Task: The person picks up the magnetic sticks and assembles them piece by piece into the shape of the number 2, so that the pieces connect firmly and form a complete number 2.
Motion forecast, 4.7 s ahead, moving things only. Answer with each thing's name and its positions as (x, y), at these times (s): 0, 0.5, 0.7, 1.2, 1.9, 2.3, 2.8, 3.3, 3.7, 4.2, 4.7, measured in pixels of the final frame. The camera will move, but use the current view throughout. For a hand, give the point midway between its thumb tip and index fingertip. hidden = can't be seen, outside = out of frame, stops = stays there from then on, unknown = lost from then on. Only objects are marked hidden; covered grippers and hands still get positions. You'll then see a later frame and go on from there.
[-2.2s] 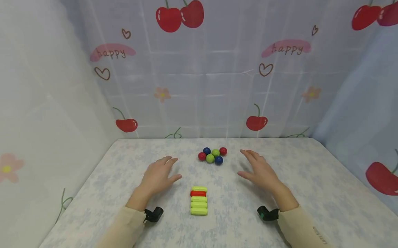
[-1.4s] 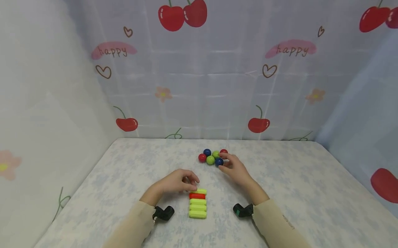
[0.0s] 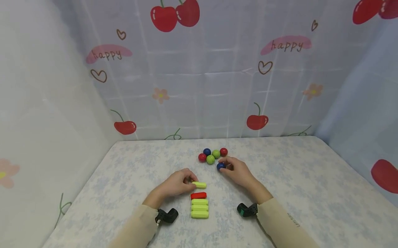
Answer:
yellow-green magnetic stick: (200, 185) (200, 177) (207, 170) (210, 172) stops
red magnetic ball: (202, 158) (202, 158) (202, 158) (202, 158) (202, 158) (202, 158) (202, 158) (201, 159) (198, 166) (199, 172) (199, 170)
left hand: (198, 184) (200, 176) (206, 171) (209, 172) (209, 172) (206, 166) (199, 155) (203, 158) (200, 167) (201, 171) (201, 170)

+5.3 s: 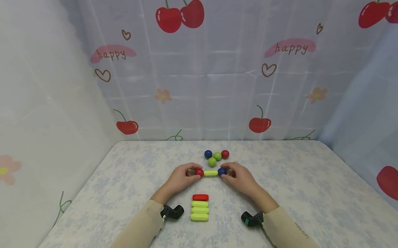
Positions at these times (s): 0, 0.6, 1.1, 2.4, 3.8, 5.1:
red magnetic stick: (201, 197) (201, 197) (200, 197) (222, 184) (226, 177) (222, 182)
right hand: (223, 171) (206, 178) (200, 195) (223, 187) (225, 179) (222, 184)

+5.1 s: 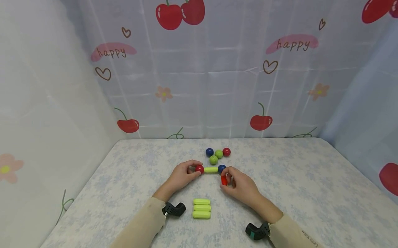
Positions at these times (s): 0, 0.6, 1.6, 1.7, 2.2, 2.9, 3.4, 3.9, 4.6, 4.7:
green magnetic ball: (213, 160) (213, 160) (214, 159) (213, 160) (214, 160) (222, 166) (226, 186) (225, 192) stops
right hand: (223, 182) (225, 175) (213, 158) (213, 159) (215, 159) (223, 165) (227, 185) (225, 191) stops

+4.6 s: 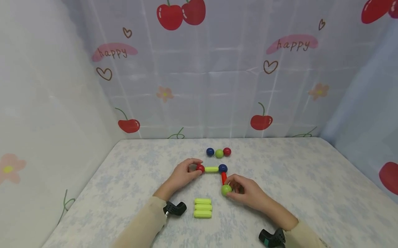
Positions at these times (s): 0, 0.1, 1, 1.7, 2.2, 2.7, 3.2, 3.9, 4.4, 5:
red magnetic stick: (224, 178) (224, 178) (224, 178) (224, 178) (224, 178) (226, 174) (224, 171) stops
green magnetic ball: (226, 190) (226, 190) (226, 190) (226, 190) (226, 189) (228, 186) (226, 182) stops
left hand: (204, 167) (204, 165) (221, 167) (220, 167) (219, 166) (212, 150) (213, 168) (206, 198) (204, 199) (203, 195)
right hand: (226, 190) (226, 189) (227, 189) (226, 189) (226, 188) (227, 185) (225, 181) stops

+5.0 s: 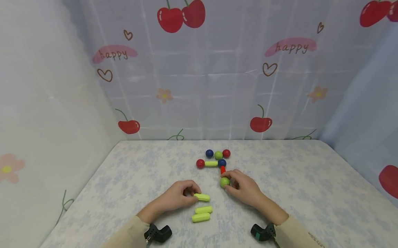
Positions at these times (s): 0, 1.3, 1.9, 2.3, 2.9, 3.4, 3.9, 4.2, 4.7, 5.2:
yellow-green magnetic stick: (202, 197) (212, 182) stops
left hand: (201, 197) (211, 182) (211, 183) (211, 183) (211, 181) (210, 175) (209, 155) (211, 150) stops

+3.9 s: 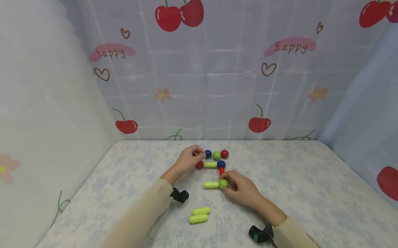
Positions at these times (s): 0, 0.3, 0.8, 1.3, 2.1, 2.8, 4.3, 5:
blue magnetic ball: (208, 154) (208, 154) (207, 154) (206, 155) (195, 151) (197, 177) (198, 183) (200, 181)
left hand: (207, 155) (209, 150) (211, 152) (210, 152) (197, 149) (200, 176) (201, 182) (198, 182)

